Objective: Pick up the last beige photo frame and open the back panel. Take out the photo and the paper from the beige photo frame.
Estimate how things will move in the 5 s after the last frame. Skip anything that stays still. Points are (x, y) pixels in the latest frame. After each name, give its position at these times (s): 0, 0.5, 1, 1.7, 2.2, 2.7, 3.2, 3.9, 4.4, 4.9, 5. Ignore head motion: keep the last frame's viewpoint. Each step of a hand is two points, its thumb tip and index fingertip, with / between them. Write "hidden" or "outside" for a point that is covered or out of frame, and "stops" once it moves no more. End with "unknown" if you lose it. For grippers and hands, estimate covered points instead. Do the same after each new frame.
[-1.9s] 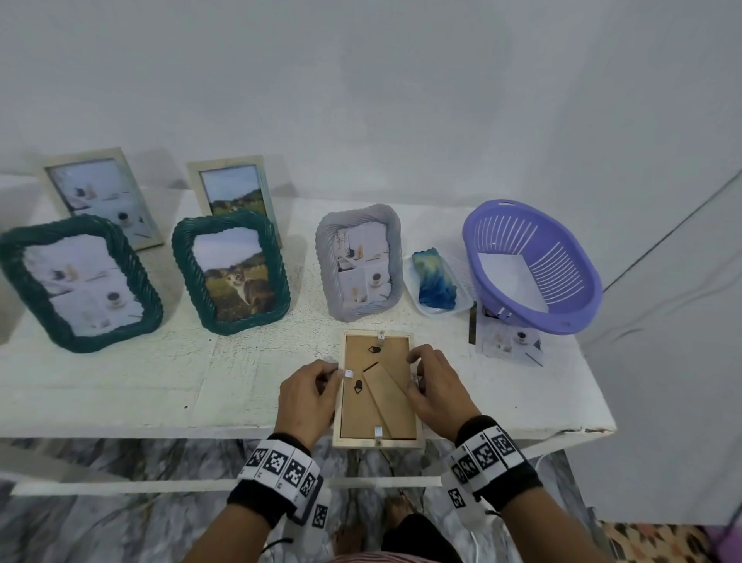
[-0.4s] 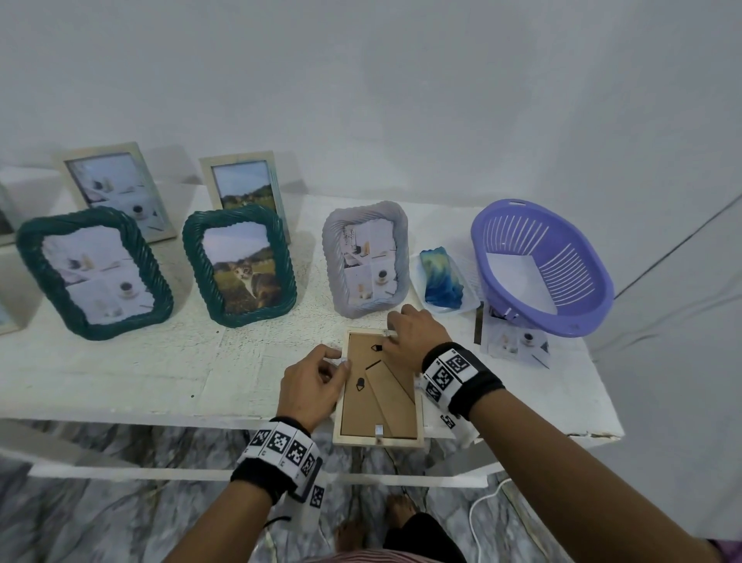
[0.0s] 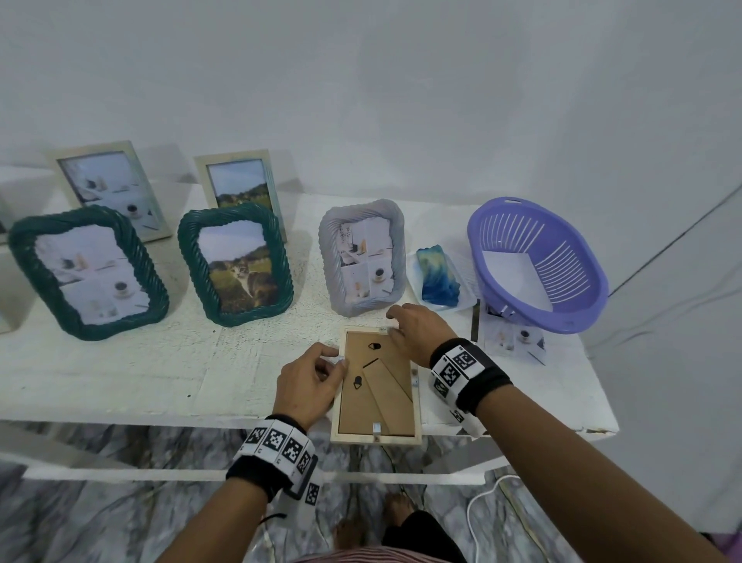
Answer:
brown back panel: (377, 384) (375, 383) (375, 384) (374, 386) (376, 380) (443, 389) (444, 383) stops
left hand: (345, 360)/(339, 357) (345, 360)/(338, 357) (345, 361)/(337, 357) (343, 360)/(337, 357) (340, 363)/(337, 356) (325, 361)/(324, 352) (330, 363)/(329, 354) (331, 363)/(329, 353) (331, 363)/(328, 354) (333, 361)/(329, 354) (332, 357)/(328, 350)
right hand: (392, 327)/(390, 315) (373, 448)/(387, 435) (381, 448)/(380, 425) (383, 409)/(396, 395) (375, 397)/(389, 371) (444, 402)/(452, 371) (349, 416)/(370, 345) (338, 421)/(367, 340) (337, 424)/(368, 338) (338, 419)/(367, 336) (339, 412)/(368, 331)

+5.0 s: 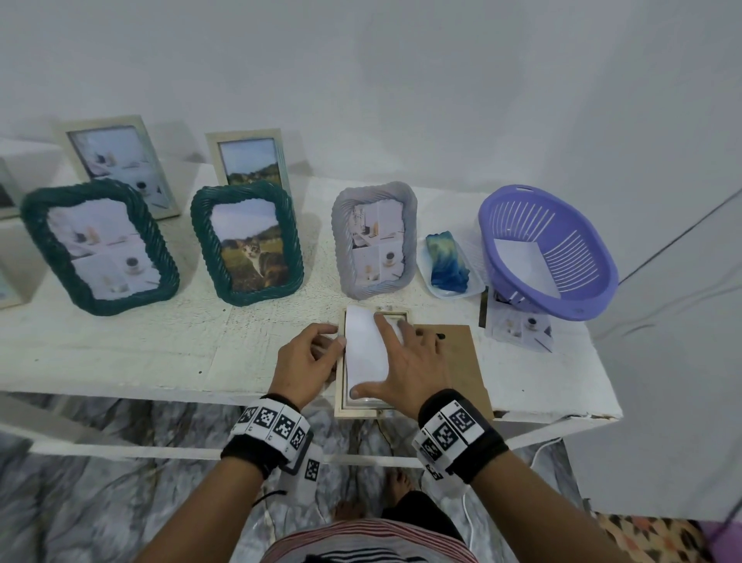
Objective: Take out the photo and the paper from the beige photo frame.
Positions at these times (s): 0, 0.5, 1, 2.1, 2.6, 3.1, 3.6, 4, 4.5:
cat photo print: (369, 354) (401, 344) (466, 340) (526, 316) (520, 325) stops
white paper with coffee collage print: (526, 268) (526, 268) (526, 268) (526, 268) (526, 268) (526, 268) (529, 271) (541, 253) (538, 237)
left hand: (342, 338)/(339, 332) (374, 334)/(370, 324) (448, 328)/(473, 332) (508, 300)/(492, 294) (489, 281)/(495, 286) (510, 275)/(497, 263) (510, 275)/(497, 263) (505, 272)/(491, 260) (476, 236)/(478, 225)
right hand: (350, 392)/(379, 313) (423, 347)/(460, 297) (494, 348)/(490, 320) (584, 313)/(574, 296) (577, 310)/(565, 296) (523, 247)/(521, 223) (510, 263)/(502, 215) (530, 217)/(516, 206) (531, 200)/(515, 183)

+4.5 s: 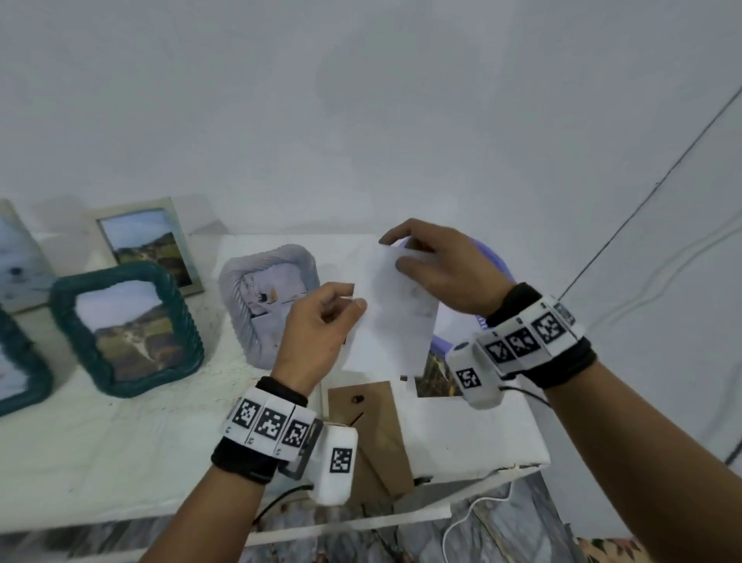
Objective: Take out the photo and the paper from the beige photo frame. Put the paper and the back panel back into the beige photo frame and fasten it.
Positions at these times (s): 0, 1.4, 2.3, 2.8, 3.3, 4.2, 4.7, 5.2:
brown back panel: (370, 441) (370, 441) (368, 438) (295, 438) (276, 445) (281, 443) stops
white paper with coffee collage print: (392, 311) (247, 460) (208, 478) (208, 478) hidden hidden hidden hidden
left hand: (360, 300)/(360, 289) (235, 439)/(243, 409) (235, 439)/(243, 416) (234, 439)/(243, 415) (236, 439)/(243, 415) (239, 436)/(244, 416) (239, 436)/(256, 423) (241, 437)/(249, 411)
right hand: (404, 260)/(386, 244) (300, 428)/(308, 411) (364, 446)/(385, 426) (290, 446)/(317, 429) (299, 433)/(299, 424) (313, 430)/(316, 423) (313, 431)/(316, 421) (312, 401)/(305, 375)

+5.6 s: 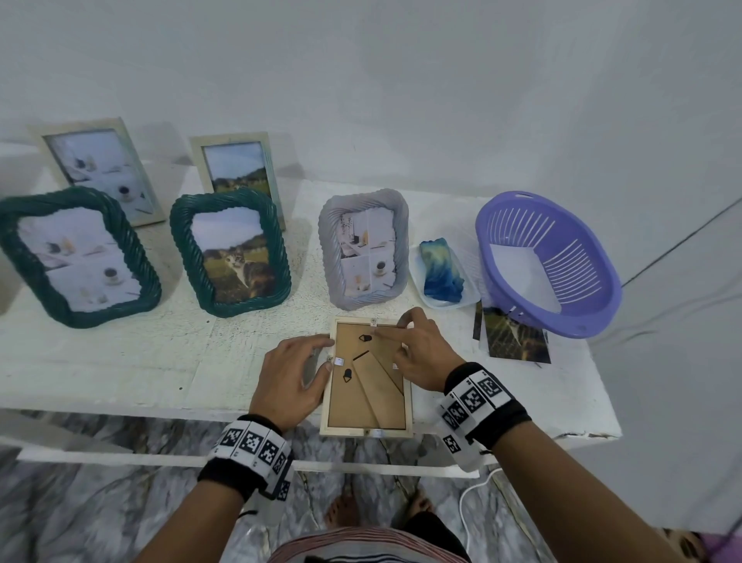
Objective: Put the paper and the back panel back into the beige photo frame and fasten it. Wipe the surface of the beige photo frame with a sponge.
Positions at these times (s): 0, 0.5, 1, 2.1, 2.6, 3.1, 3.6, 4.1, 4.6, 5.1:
beige wooden photo frame: (368, 376) (365, 376) (366, 377) (366, 377) (405, 357) (435, 363) (383, 352) (363, 346) (366, 349) (370, 356)
white paper with coffee collage print: hidden hidden hidden hidden hidden (446, 365) (391, 350) (364, 340) (366, 342) (369, 351)
blue-green sponge: (441, 272) (441, 272) (441, 272) (441, 272) (441, 272) (441, 272) (441, 272) (431, 257) (415, 301) (361, 345)
left hand: (330, 363)/(334, 344) (329, 363)/(334, 343) (330, 364)/(334, 343) (331, 376)/(324, 352) (365, 331)/(385, 328) (381, 341)/(379, 324) (345, 317)/(340, 285) (321, 313)/(319, 281) (330, 312)/(322, 277) (335, 317)/(328, 282)
right hand: (401, 349)/(373, 328) (362, 421)/(376, 348) (377, 433)/(374, 385) (374, 395)/(374, 379) (430, 334)/(418, 322) (465, 350)/(464, 326) (445, 289)/(446, 276) (436, 270)/(434, 250) (412, 308)/(409, 279) (367, 371)/(351, 351)

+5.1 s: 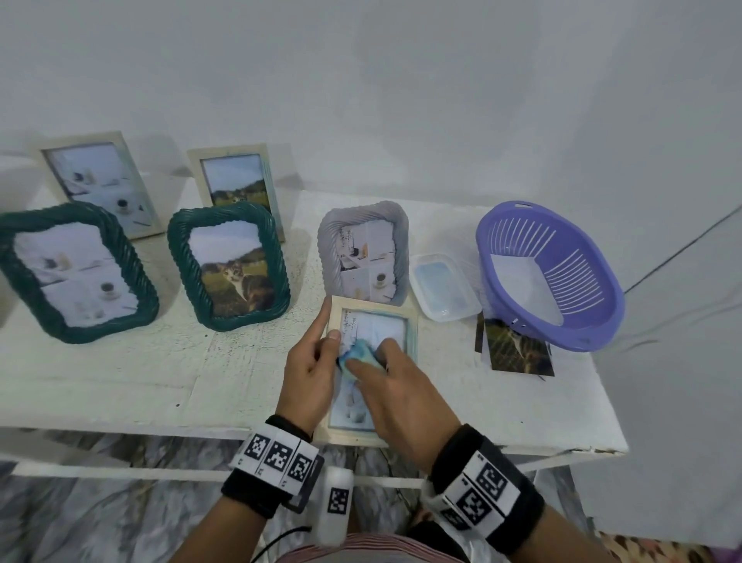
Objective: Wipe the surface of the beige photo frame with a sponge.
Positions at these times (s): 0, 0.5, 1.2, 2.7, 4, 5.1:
beige wooden photo frame: (370, 371) (365, 371) (367, 372) (369, 361) (358, 369) (391, 354)
white paper with coffee collage print: (369, 370) (365, 370) (367, 371) (369, 360) (357, 368) (389, 352)
blue-green sponge: (361, 360) (360, 369) (385, 339) (377, 367) (441, 269) (443, 286)
left hand: (334, 332)/(327, 296) (327, 333)/(321, 295) (327, 332)/(318, 296) (330, 321)/(322, 285) (315, 331)/(308, 296) (378, 318)/(365, 295)
right hand: (367, 388)/(351, 367) (373, 405)/(352, 377) (407, 369)/(385, 345) (394, 397)/(372, 374) (445, 268)/(441, 249) (431, 326)/(411, 323)

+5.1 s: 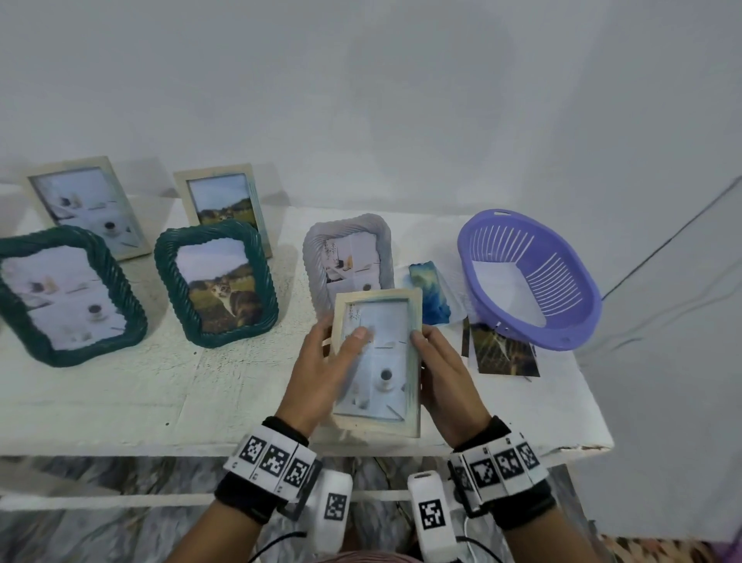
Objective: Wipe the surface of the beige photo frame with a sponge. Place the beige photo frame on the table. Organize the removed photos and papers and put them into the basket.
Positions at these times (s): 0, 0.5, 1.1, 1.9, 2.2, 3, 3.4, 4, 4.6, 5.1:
beige wooden photo frame: (377, 361) (363, 362) (380, 356) (399, 163) (378, 110) (356, 216) (356, 215) (385, 211) stops
white paper with coffee collage print: (376, 360) (376, 359) (378, 357) (404, 157) (384, 101) (358, 210) stops
purple plastic basket: (529, 280) (529, 280) (529, 280) (529, 280) (529, 280) (529, 280) (529, 280) (529, 280) (545, 267) (556, 261)
left hand: (362, 326)/(350, 305) (375, 328)/(385, 336) (336, 315)/(344, 311) (327, 75)/(372, 139) (336, 28)/(357, 90) (340, 175)/(345, 200) (333, 162)/(334, 178) (417, 165)/(424, 166) (472, 311)/(472, 302) (502, 307)/(497, 286)
right hand: (415, 332)/(396, 331) (369, 386)/(374, 339) (424, 333)/(389, 352) (470, 124)/(451, 122) (423, 73)/(419, 59) (382, 192)/(382, 188) (385, 183)/(385, 178) (461, 238)/(458, 222) (565, 311)/(558, 301) (596, 284)/(582, 275)

